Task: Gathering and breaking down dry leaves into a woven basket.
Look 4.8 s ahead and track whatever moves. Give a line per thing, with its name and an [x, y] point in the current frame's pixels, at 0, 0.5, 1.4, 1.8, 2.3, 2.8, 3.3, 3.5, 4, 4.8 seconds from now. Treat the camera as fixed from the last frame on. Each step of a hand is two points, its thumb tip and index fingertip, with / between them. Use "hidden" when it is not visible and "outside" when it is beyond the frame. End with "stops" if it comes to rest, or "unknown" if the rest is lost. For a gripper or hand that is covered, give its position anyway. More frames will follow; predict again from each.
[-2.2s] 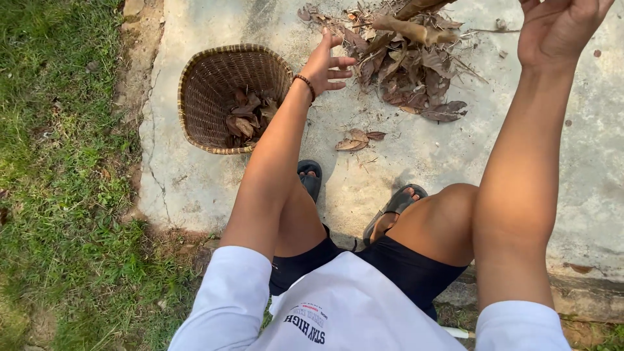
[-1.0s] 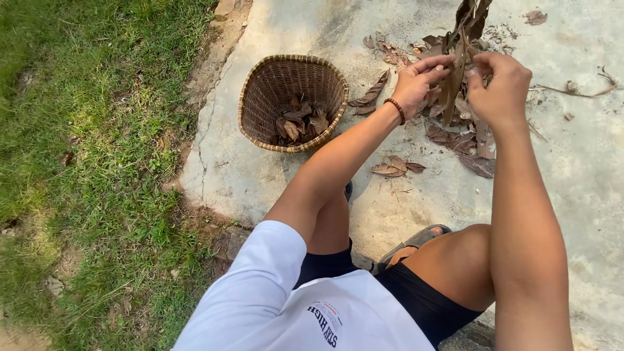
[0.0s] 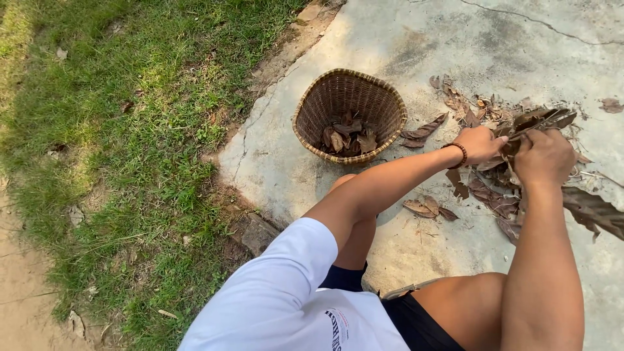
large dry brown leaf: [527, 127] [530, 123] [536, 142] [523, 142] [492, 147] [489, 145] [490, 143] [486, 144] [475, 140] [464, 140]
long narrow curled dry leaf strip: hidden [512, 193] [441, 215] stops
left hand: [508, 139]/[491, 157] [508, 136]/[498, 145] [519, 180]/[517, 124] [492, 152]/[498, 132] [475, 147]/[489, 141] [476, 145]/[481, 143] [485, 143]/[486, 145] [487, 139]/[482, 146] [487, 130]/[483, 142] [488, 116]/[484, 130]
right hand: [528, 140]/[527, 136] [536, 137]/[526, 135] [590, 148]/[591, 144] [592, 153]/outside [493, 157]/[502, 146] [497, 154]/[496, 150] [499, 159]/[492, 157] [495, 152]/[492, 155] [498, 146]/[490, 146] [496, 124]/[493, 132]

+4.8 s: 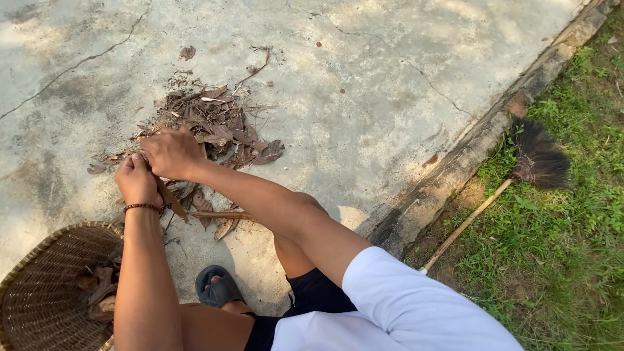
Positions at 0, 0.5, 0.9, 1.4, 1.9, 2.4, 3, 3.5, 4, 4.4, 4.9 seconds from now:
large dry brown leaf: [156, 177] [168, 177] [168, 176] [149, 168] [70, 232] [72, 219] [117, 194] [143, 184] [139, 185] [134, 176] [125, 198]
left hand: [136, 152]/[151, 158] [162, 169]/[160, 175] [170, 178]/[167, 180] [129, 189]/[129, 198] [30, 242]/[44, 236] [51, 230]/[43, 240] [102, 192]/[82, 183] [141, 190]/[136, 185] [136, 188]/[134, 186] [129, 181]/[129, 182] [88, 205]/[88, 206]
right hand: [144, 151]/[154, 154] [184, 166]/[179, 169] [187, 173]/[189, 176] [185, 170]/[183, 176] [172, 156]/[172, 150] [140, 169]/[139, 163] [129, 189]/[118, 177] [151, 187]/[146, 182] [146, 185]/[145, 182] [137, 172]/[151, 173] [126, 199]/[132, 196]

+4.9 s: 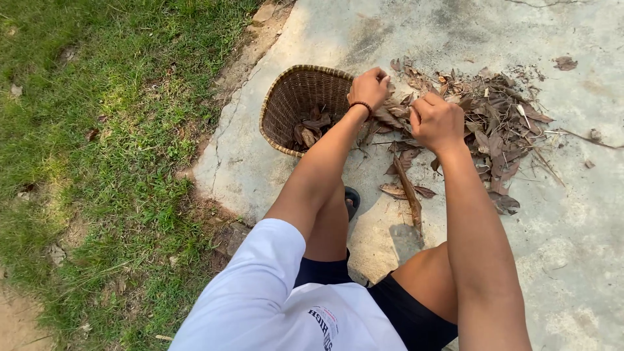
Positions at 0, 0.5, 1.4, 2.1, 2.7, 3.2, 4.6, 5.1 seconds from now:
large dry brown leaf: [409, 101] [440, 109] [447, 93] [424, 101] [433, 101] [437, 91] [443, 84] [468, 98]
left hand: [388, 78]/[386, 78] [331, 89]/[323, 86] [433, 109]/[438, 86] [421, 109]/[417, 106] [431, 97]/[429, 99] [435, 86]/[434, 85] [383, 87]/[387, 82] [394, 94]/[384, 90]
right hand: [416, 105]/[419, 109] [449, 109]/[453, 105] [454, 98]/[458, 95] [431, 112]/[430, 109] [437, 101]/[435, 98] [440, 89]/[439, 91] [438, 96]/[436, 98] [506, 81]/[489, 82]

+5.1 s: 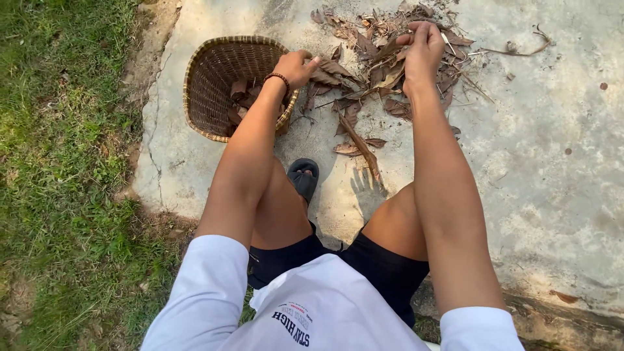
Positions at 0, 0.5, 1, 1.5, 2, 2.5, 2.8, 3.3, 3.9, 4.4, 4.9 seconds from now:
large dry brown leaf: [392, 49] [390, 52] [374, 63] [376, 59] [377, 59] [388, 50] [387, 47] [367, 48] [361, 61] [302, 42] [290, 29]
left hand: [320, 60]/[309, 57] [377, 62]/[380, 51] [371, 65]/[372, 58] [369, 78]/[370, 65] [375, 70]/[367, 69] [379, 51]/[373, 49] [376, 48]/[376, 37] [359, 55]/[353, 60] [351, 63]/[345, 75] [294, 40]/[296, 35] [276, 27]/[275, 25]
right hand: [423, 23]/[408, 27] [423, 22]/[412, 26] [373, 66]/[373, 61] [378, 72]/[376, 64] [384, 65]/[381, 63] [388, 42]/[384, 44] [388, 40]/[384, 43] [374, 60]/[379, 63] [374, 66]/[373, 67] [379, 67]/[375, 68] [316, 63]/[316, 57]

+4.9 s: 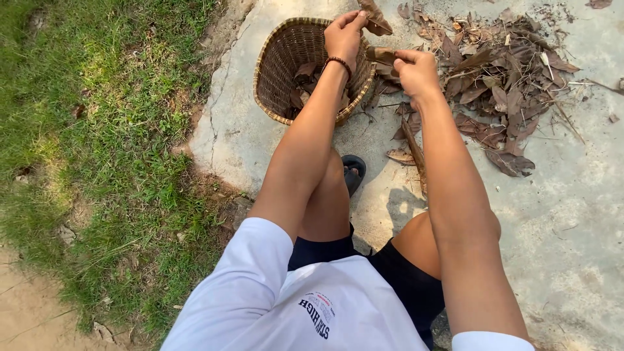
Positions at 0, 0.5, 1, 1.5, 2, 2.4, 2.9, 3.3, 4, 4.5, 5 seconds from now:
large dry brown leaf: [375, 20] [420, 37] [442, 54] [444, 65] [440, 61] [447, 54] [436, 65] [450, 50] [452, 57] [459, 55] [456, 53]
left hand: [361, 15]/[360, 12] [409, 32]/[409, 32] [438, 43]/[436, 49] [437, 73]/[440, 65] [439, 59]/[437, 58] [444, 48]/[441, 56] [432, 67]/[436, 66] [451, 43]/[453, 45] [450, 52]/[453, 53] [452, 52]/[459, 53] [460, 52]/[455, 52]
right hand: [395, 61]/[396, 55] [432, 52]/[437, 42] [444, 62]/[453, 54] [449, 70]/[449, 62] [444, 63]/[448, 63] [452, 56]/[454, 56] [437, 71]/[440, 70] [454, 42]/[445, 56] [452, 61]/[460, 60] [459, 56]/[461, 52] [457, 52]/[467, 55]

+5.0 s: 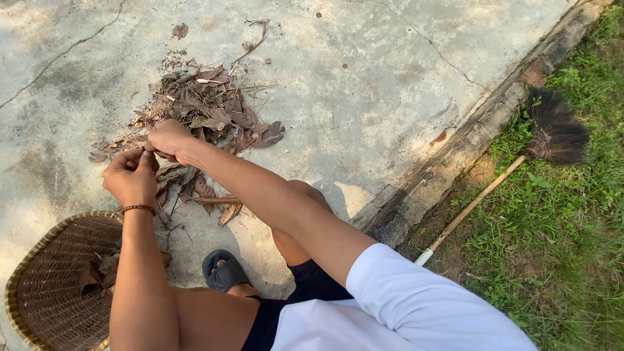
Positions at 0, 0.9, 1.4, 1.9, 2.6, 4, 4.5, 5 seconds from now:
large dry brown leaf: [148, 151] [145, 155] [148, 155] [148, 150] [115, 178] [150, 170] hidden hidden
long narrow curled dry leaf strip: [215, 200] [215, 200] [215, 200] [215, 200] [215, 200] [215, 200] [215, 200] [240, 197]
left hand: [147, 150]/[145, 153] [136, 152]/[134, 153] [142, 148]/[144, 152] [140, 145]/[145, 149] [109, 174]/[111, 179] [144, 170]/[146, 171] [121, 247]/[105, 249] [147, 209]/[135, 215]
right hand: [150, 148]/[156, 143] [150, 165]/[154, 157] [148, 153]/[154, 149] [148, 142]/[148, 144] [173, 117]/[179, 114] [146, 153]/[149, 156] [198, 135]/[211, 137] [280, 205]/[271, 200]

